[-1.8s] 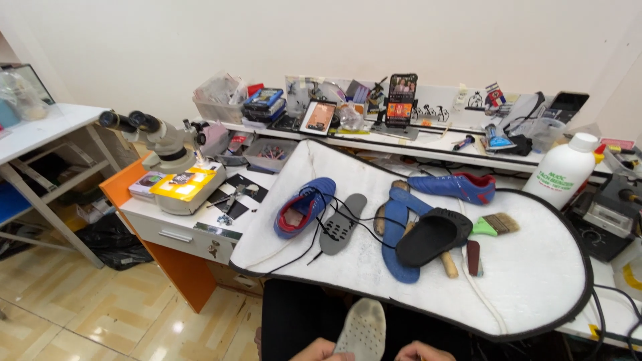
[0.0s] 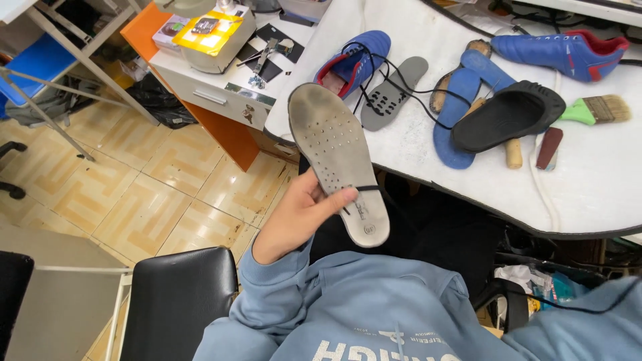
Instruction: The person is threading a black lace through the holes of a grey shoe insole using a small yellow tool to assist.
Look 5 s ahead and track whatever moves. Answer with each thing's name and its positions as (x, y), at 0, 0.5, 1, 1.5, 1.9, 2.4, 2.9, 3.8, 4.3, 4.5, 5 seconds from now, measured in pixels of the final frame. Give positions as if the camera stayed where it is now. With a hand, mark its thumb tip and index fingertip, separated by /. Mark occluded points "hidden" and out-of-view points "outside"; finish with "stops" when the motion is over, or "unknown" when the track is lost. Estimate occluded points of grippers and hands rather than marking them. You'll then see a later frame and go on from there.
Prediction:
worn grey perforated insole: (338, 160) (371, 173) (343, 188) (356, 197) (362, 206) (388, 223) (384, 190) (413, 190) (411, 192) (417, 195) (415, 194)
black shoelace: (363, 189) (395, 210) (353, 257) (361, 264) (390, 255) (387, 229) (385, 207) (397, 214) (395, 214) (398, 216) (398, 210)
yellow-ended black tweezers: hidden (495, 216) (455, 230) (445, 244) (449, 231) (466, 220) (467, 231) (442, 216) (447, 217) (435, 216) (449, 217)
left hand: (349, 193)/(354, 173) (381, 210)/(362, 168) (354, 200)/(374, 166) (375, 216)/(395, 181) (390, 205)/(397, 194) (375, 191)/(379, 194) (375, 192)/(375, 178) (388, 205)/(401, 183) (384, 206)/(393, 184) (389, 212)/(397, 190) (389, 213)/(395, 189)

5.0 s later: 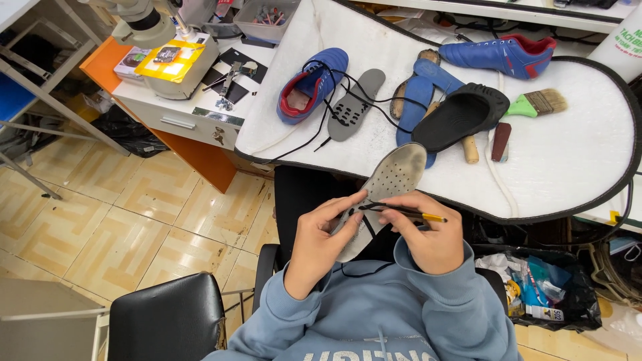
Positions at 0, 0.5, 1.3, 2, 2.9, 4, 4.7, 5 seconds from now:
black shoelace: (367, 213) (372, 213) (383, 201) (379, 206) (375, 206) (371, 208) (380, 208) (376, 218)
yellow-ended black tweezers: (413, 214) (416, 217) (456, 219) (453, 218) (423, 217) (403, 223) (435, 228) (410, 226)
right hand: (386, 209)/(385, 202) (388, 206)/(382, 207) (430, 205)/(419, 204) (430, 207)/(421, 204) (398, 209)/(395, 203) (377, 215)/(374, 207) (408, 214)/(400, 211) (388, 217)/(386, 213)

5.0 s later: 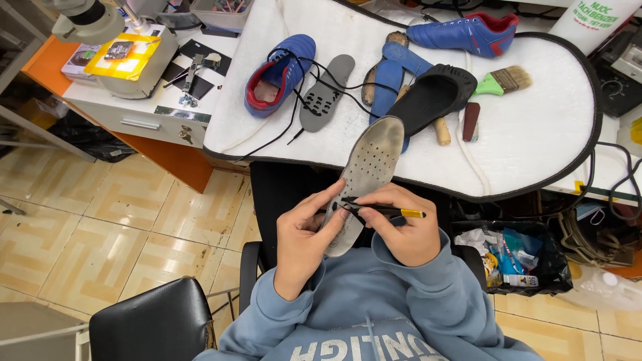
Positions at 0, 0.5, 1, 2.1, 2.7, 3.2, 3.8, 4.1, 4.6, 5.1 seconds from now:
worn grey perforated insole: (365, 180) (364, 182) (361, 180) (358, 179) (351, 177) (352, 172) (339, 167) (319, 162) (340, 196) (343, 181)
black shoelace: (353, 206) (359, 193) (355, 194) (357, 192) (352, 187) (344, 193) (371, 177) (321, 185) (345, 207) (340, 205)
yellow-ended black tweezers: (387, 211) (422, 205) (402, 212) (428, 214) (417, 208) (389, 209) (463, 197) (441, 207) (384, 200) (383, 207)
left hand: (346, 212)/(339, 183) (347, 210)/(339, 181) (344, 210)/(336, 182) (341, 208)/(335, 181) (331, 201)/(325, 169) (337, 207)/(329, 174) (323, 199)/(315, 171) (308, 192)/(299, 165) (329, 215)/(328, 188) (329, 210)/(326, 184)
right hand: (365, 203)/(363, 199) (395, 195)/(386, 193) (375, 199)/(368, 197) (398, 198)/(388, 196) (394, 197)/(386, 192) (358, 201)/(355, 192) (453, 180)/(436, 182) (420, 204)/(420, 214) (358, 195)/(353, 201) (360, 198)/(351, 199)

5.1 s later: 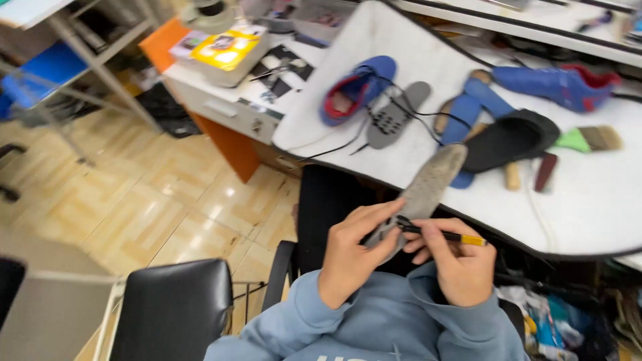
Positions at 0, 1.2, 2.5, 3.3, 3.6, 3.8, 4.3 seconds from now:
worn grey perforated insole: (416, 201) (414, 191) (404, 211) (260, 156) (267, 161) (254, 167) (459, 246)
black shoelace: (404, 224) (434, 208) (376, 239) (393, 236) (421, 241) (411, 283) (456, 298)
yellow-ended black tweezers: (446, 236) (524, 248) (398, 254) outside (609, 333) (579, 316) (509, 275)
left hand: (394, 225)/(399, 200) (401, 219)/(399, 191) (376, 235)/(390, 206) (270, 185)/(247, 158) (271, 190)/(253, 161) (262, 196)/(245, 166) (440, 269)/(453, 239)
right hand: (424, 222)/(413, 221) (518, 232)/(493, 228) (394, 240)/(379, 221) outside outside outside (508, 273)/(506, 240)

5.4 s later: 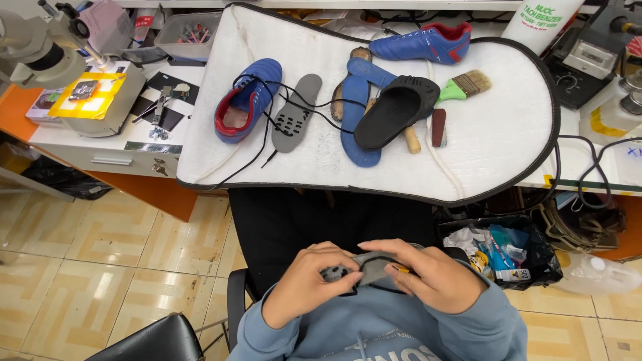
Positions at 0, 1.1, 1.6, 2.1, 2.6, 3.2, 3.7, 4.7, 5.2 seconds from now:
worn grey perforated insole: (371, 271) (366, 257) (357, 238) (347, 214) outside (265, 62) stops
black shoelace: (373, 261) (358, 264) (358, 251) (359, 229) (256, 17) (261, 75) stops
yellow-ended black tweezers: (398, 269) (398, 251) (393, 251) (425, 235) (459, 219) (444, 222) (427, 223) (454, 207) (380, 225)
glossy black and tan shoe sole: (345, 87) (345, 87) (345, 87) (345, 87) (345, 87) (353, 77) (341, 42) (380, 170) (325, 195)
left hand: (361, 276)/(361, 274) (360, 257)/(368, 254) (351, 252)/(353, 225) (329, 216)/(328, 201) outside (332, 93)/(332, 92) (319, 62)/(323, 57) (356, 167)/(362, 171) (342, 201)/(324, 164)
right hand: (389, 267)/(364, 244) (374, 245)/(383, 247) (366, 245)/(373, 245) (420, 223)/(397, 207) (450, 209)/(415, 206) (434, 213)/(404, 215) (414, 215)/(390, 220) (435, 202)/(419, 207) (363, 224)/(351, 223)

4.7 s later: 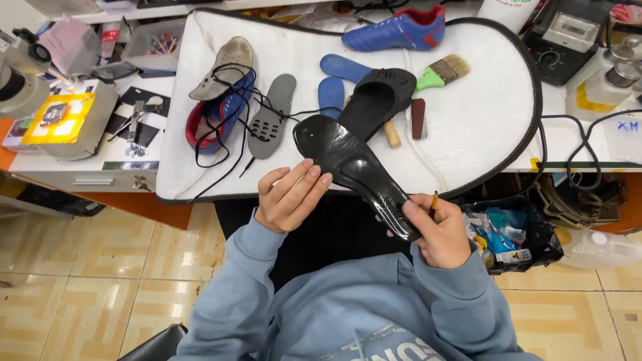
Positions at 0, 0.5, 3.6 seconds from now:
yellow-ended black tweezers: (433, 205) (361, 229) (535, 179)
glossy black and tan shoe sole: (356, 172) (298, 206) (296, 184)
left hand: (326, 175)/(331, 178) (313, 212)/(295, 173) (279, 205)/(264, 181)
right hand: (414, 201)/(399, 207) (343, 230)/(331, 229) (530, 165)/(524, 162)

